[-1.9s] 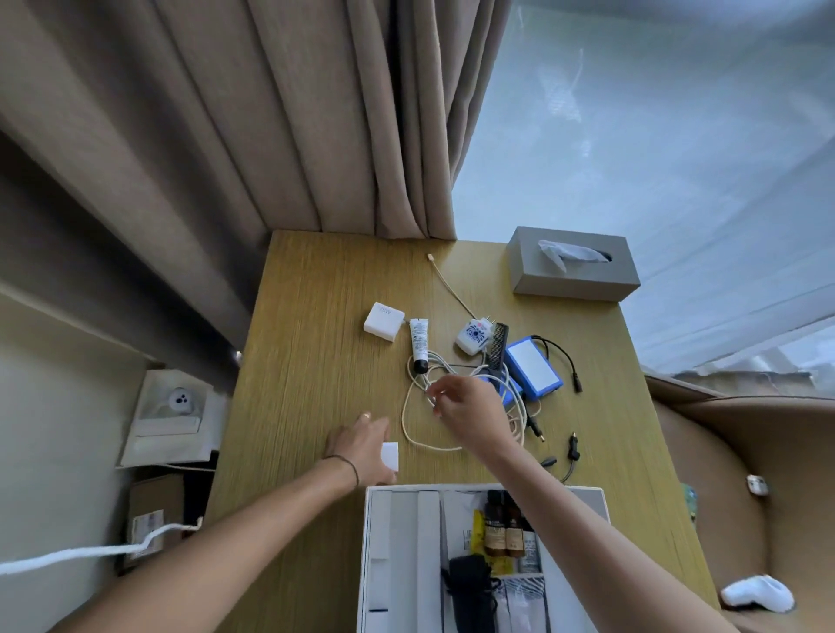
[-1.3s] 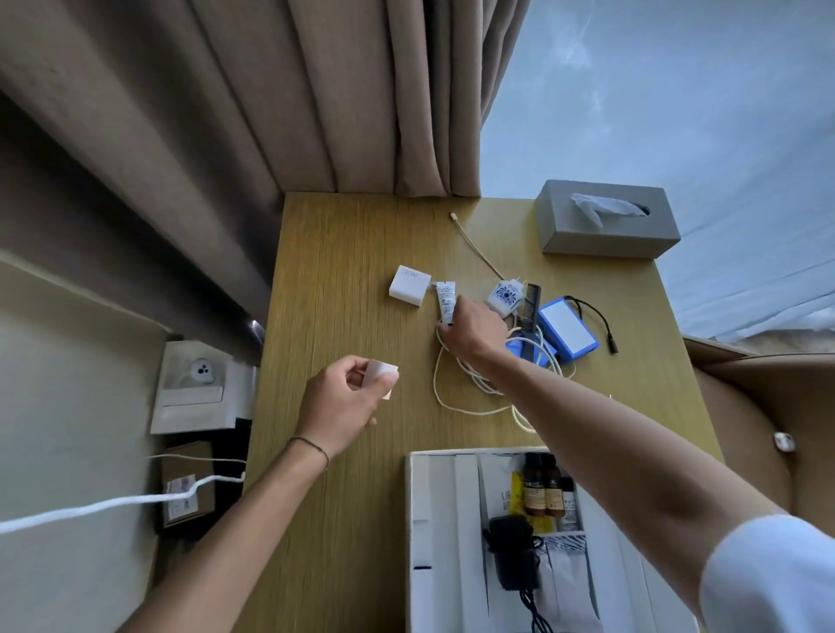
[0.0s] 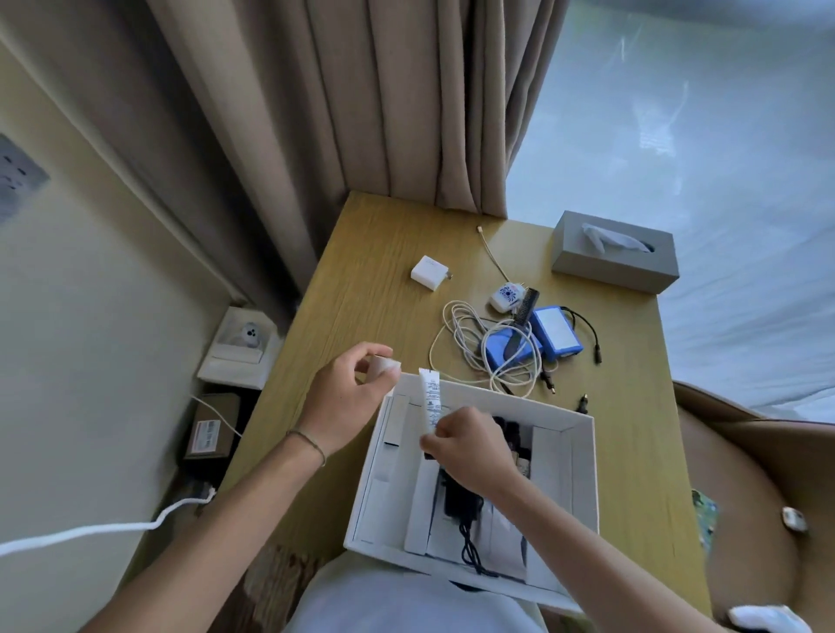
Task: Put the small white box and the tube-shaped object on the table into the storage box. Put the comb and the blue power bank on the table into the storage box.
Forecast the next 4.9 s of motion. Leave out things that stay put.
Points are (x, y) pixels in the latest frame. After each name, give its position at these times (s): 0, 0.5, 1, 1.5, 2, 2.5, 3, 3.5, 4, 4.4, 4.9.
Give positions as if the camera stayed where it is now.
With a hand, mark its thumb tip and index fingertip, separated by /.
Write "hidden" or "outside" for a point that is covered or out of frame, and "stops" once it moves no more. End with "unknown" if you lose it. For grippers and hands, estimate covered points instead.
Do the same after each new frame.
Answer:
small white box: (382, 369) (349, 407) (358, 423) (455, 429) (472, 431) stops
white tube with black cap: (431, 402) (427, 428) (411, 440) hidden hidden hidden (408, 438) stops
black comb: (521, 321) (521, 321) (521, 321) (521, 321) (521, 321) (521, 321) (521, 321) (520, 319) (550, 286) (529, 275) (492, 349)
blue power bank with white label: (556, 332) (556, 332) (556, 332) (556, 332) (556, 332) (556, 332) (556, 332) (556, 332) (554, 325) (540, 322) (555, 307)
left hand: (396, 365)/(394, 352) (361, 402)/(360, 389) (372, 424)/(370, 406) (457, 447)/(458, 400) (487, 445)/(475, 417) (503, 406)/(500, 396) (514, 320)/(515, 320) (540, 308)/(519, 314) (558, 273)/(549, 276) (529, 264)/(524, 266) (491, 337)/(485, 338)
right hand: (432, 442)/(456, 459) (420, 453)/(430, 461) (421, 438)/(415, 443) (501, 428)/(485, 431) (525, 456)/(507, 455) (559, 388)/(542, 385) (587, 330)/(571, 331) (584, 339)/(572, 339) (564, 338)/(570, 311) (543, 334)/(555, 295) (545, 326)/(560, 295)

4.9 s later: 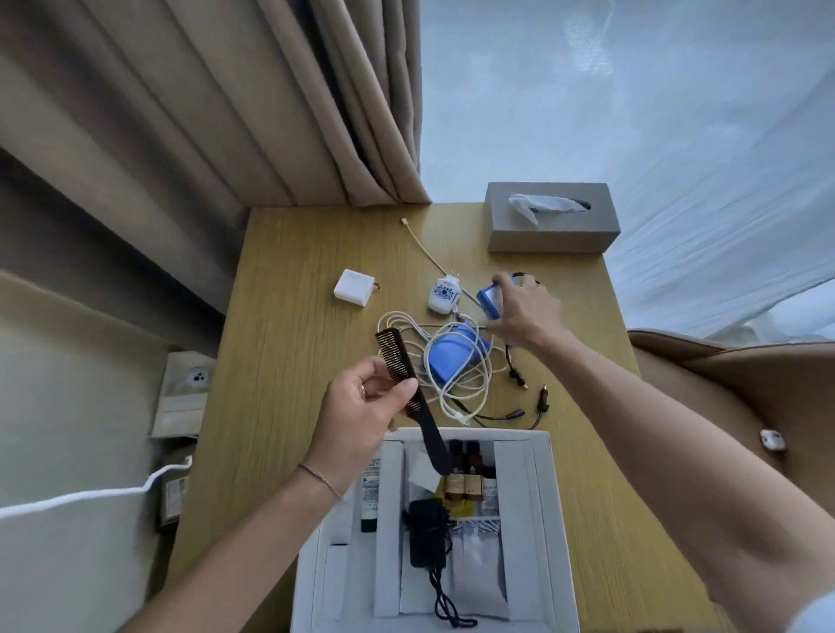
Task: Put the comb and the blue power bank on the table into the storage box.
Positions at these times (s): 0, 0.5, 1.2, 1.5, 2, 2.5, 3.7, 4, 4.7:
black comb: (414, 398) (476, 501) (510, 541) stops
blue power bank with white label: (496, 300) (571, 338) (554, 427) (488, 442) (396, 518) (372, 537) (359, 535) (351, 546) (358, 541)
left hand: (412, 382)/(405, 384) (470, 472)/(470, 466) (483, 475)/(483, 459) (477, 559)/(477, 424) (382, 514)/(395, 507) (392, 543)/(398, 530) (364, 534)/(359, 525) (385, 535)/(370, 528) (406, 368)/(418, 370)
right hand: (487, 327)/(496, 288) (557, 368)/(569, 271) (569, 518)/(562, 361) (462, 530)/(483, 374) (408, 485)/(428, 488) (457, 524)/(470, 547) (471, 566)/(471, 577) (476, 558)/(473, 573) (495, 396)/(479, 394)

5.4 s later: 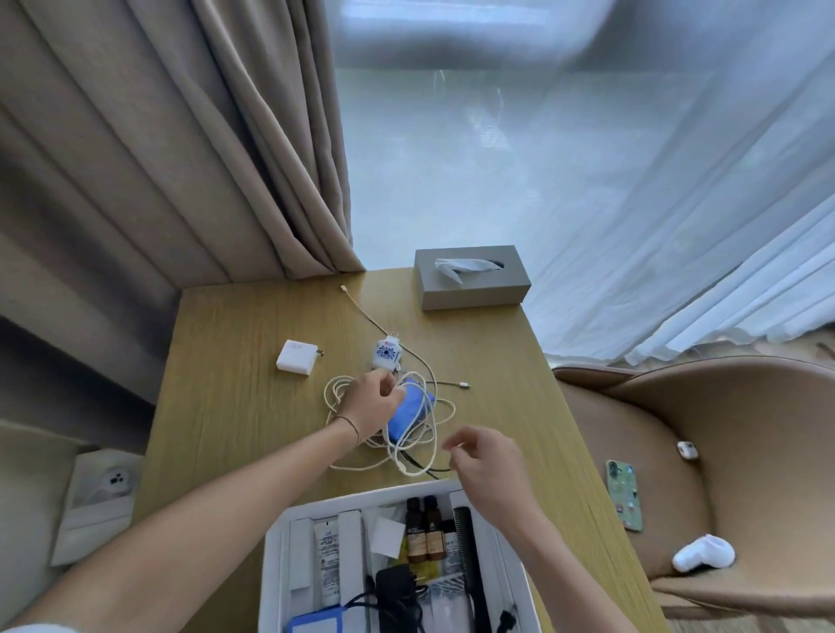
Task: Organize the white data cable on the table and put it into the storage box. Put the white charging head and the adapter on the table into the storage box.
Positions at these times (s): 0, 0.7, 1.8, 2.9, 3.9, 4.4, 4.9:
coiled white data cable: (411, 420) (390, 401) (386, 452) (418, 587) (419, 598) stops
left hand: (401, 388)/(392, 397) (351, 364)/(356, 381) (379, 517)/(362, 520) (372, 601)/(380, 615) (347, 519)/(355, 501) (296, 405)/(307, 392) (275, 387)/(289, 368)
right hand: (458, 451)/(441, 450) (397, 435)/(395, 441) (422, 399)/(429, 427) (447, 558)/(437, 582) (410, 475)/(392, 472) (382, 364)/(369, 356) (385, 357)/(375, 343)

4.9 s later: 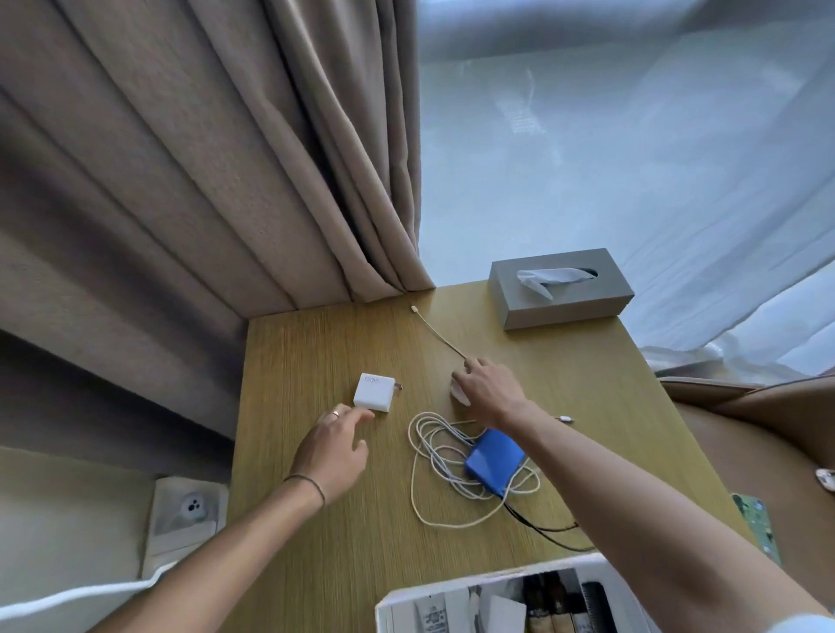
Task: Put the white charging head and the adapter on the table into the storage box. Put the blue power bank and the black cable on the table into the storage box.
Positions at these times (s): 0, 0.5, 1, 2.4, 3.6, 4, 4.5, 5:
white square charging head: (374, 392) (378, 393) (385, 384) outside outside stops
white plug adapter: (462, 389) (466, 387) (480, 415) outside (571, 609) stops
plain blue power bank with black cable: (496, 459) (496, 459) (496, 459) (496, 459) (496, 459) (513, 447) (514, 451) (534, 476)
left hand: (360, 436)/(372, 412) (370, 418)/(379, 370) (398, 403)/(380, 375) outside (509, 523)/(513, 514) (517, 477)/(488, 436) (518, 498)/(497, 446) (537, 500)/(544, 466)
right hand: (472, 390)/(458, 374) (456, 384)/(449, 387) (458, 412)/(454, 419) outside (606, 511)/(588, 509) (600, 499)/(584, 499) (610, 478)/(590, 475) (549, 500)/(545, 468)

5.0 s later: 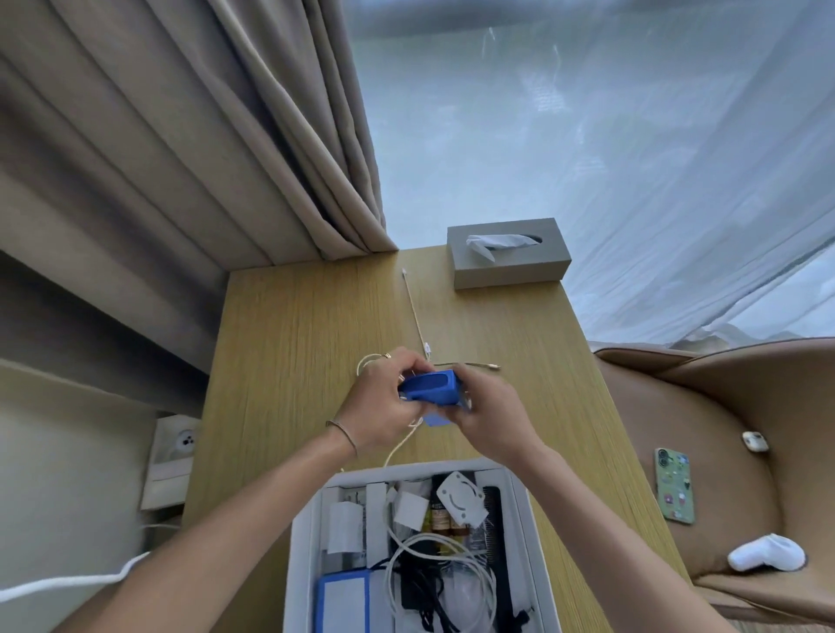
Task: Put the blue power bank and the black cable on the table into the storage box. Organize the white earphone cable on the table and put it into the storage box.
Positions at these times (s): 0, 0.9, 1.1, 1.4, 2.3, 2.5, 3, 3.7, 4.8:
plain blue power bank with black cable: (432, 392) (462, 546) (480, 572) (490, 607) (496, 596) stops
long off-white cable: (373, 364) (373, 364) (373, 364) (373, 364) (373, 364) (373, 364) (388, 387) (400, 379) (242, 340)
left hand: (426, 406)/(433, 379) (319, 441)/(326, 494) (343, 506)/(355, 548) (358, 524)/(373, 559) (388, 516)/(404, 514) (380, 446)/(394, 444) (397, 446)/(391, 447) (395, 388)/(384, 402) outside/(3, 249)
right hand: (438, 408)/(439, 385) (449, 501)/(453, 493) (462, 536)/(468, 526) (473, 576)/(479, 550) (451, 473)/(457, 487) (448, 426)/(440, 429) (463, 422)/(455, 426) (412, 379)/(395, 391) (407, 367)/(397, 395)

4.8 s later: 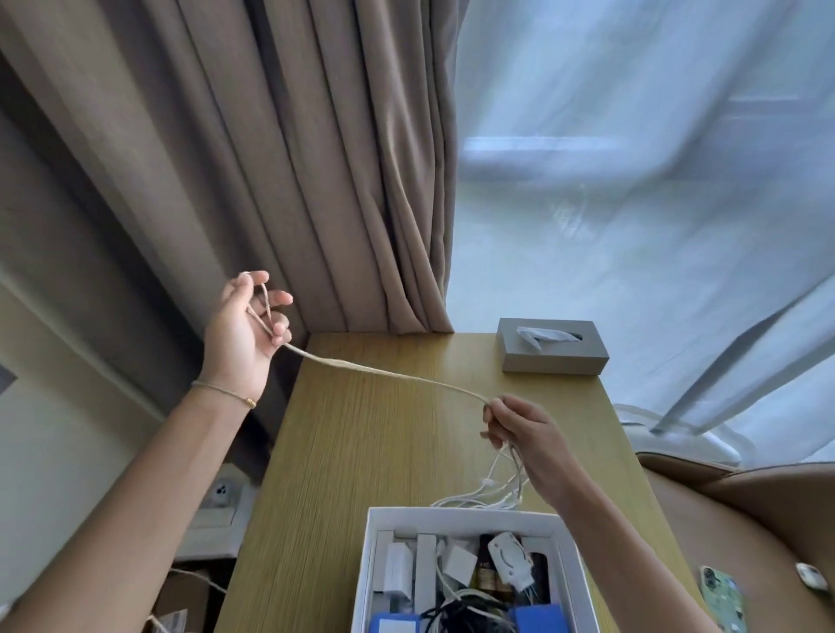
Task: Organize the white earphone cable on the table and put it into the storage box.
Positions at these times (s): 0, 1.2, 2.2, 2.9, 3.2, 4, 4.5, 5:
long off-white cable: (365, 369) (404, 472) (476, 632) outside stops
white earphone cable: (489, 493) (489, 493) (489, 493) (489, 493) (514, 477) (513, 463) (511, 409) (479, 467)
left hand: (248, 276)/(270, 282) (381, 431)/(384, 483) (461, 590)/(440, 612) (470, 475)/(466, 482) (489, 509)/(470, 500) (501, 461)/(503, 458) (504, 402)/(511, 394) (454, 423)/(462, 418)
right hand: (491, 406)/(484, 425) (489, 512)/(477, 539) (535, 628)/outside (539, 467)/(527, 474) (543, 468)/(533, 474) (526, 461)/(522, 431) (492, 455)/(490, 425) (500, 534)/(481, 509)

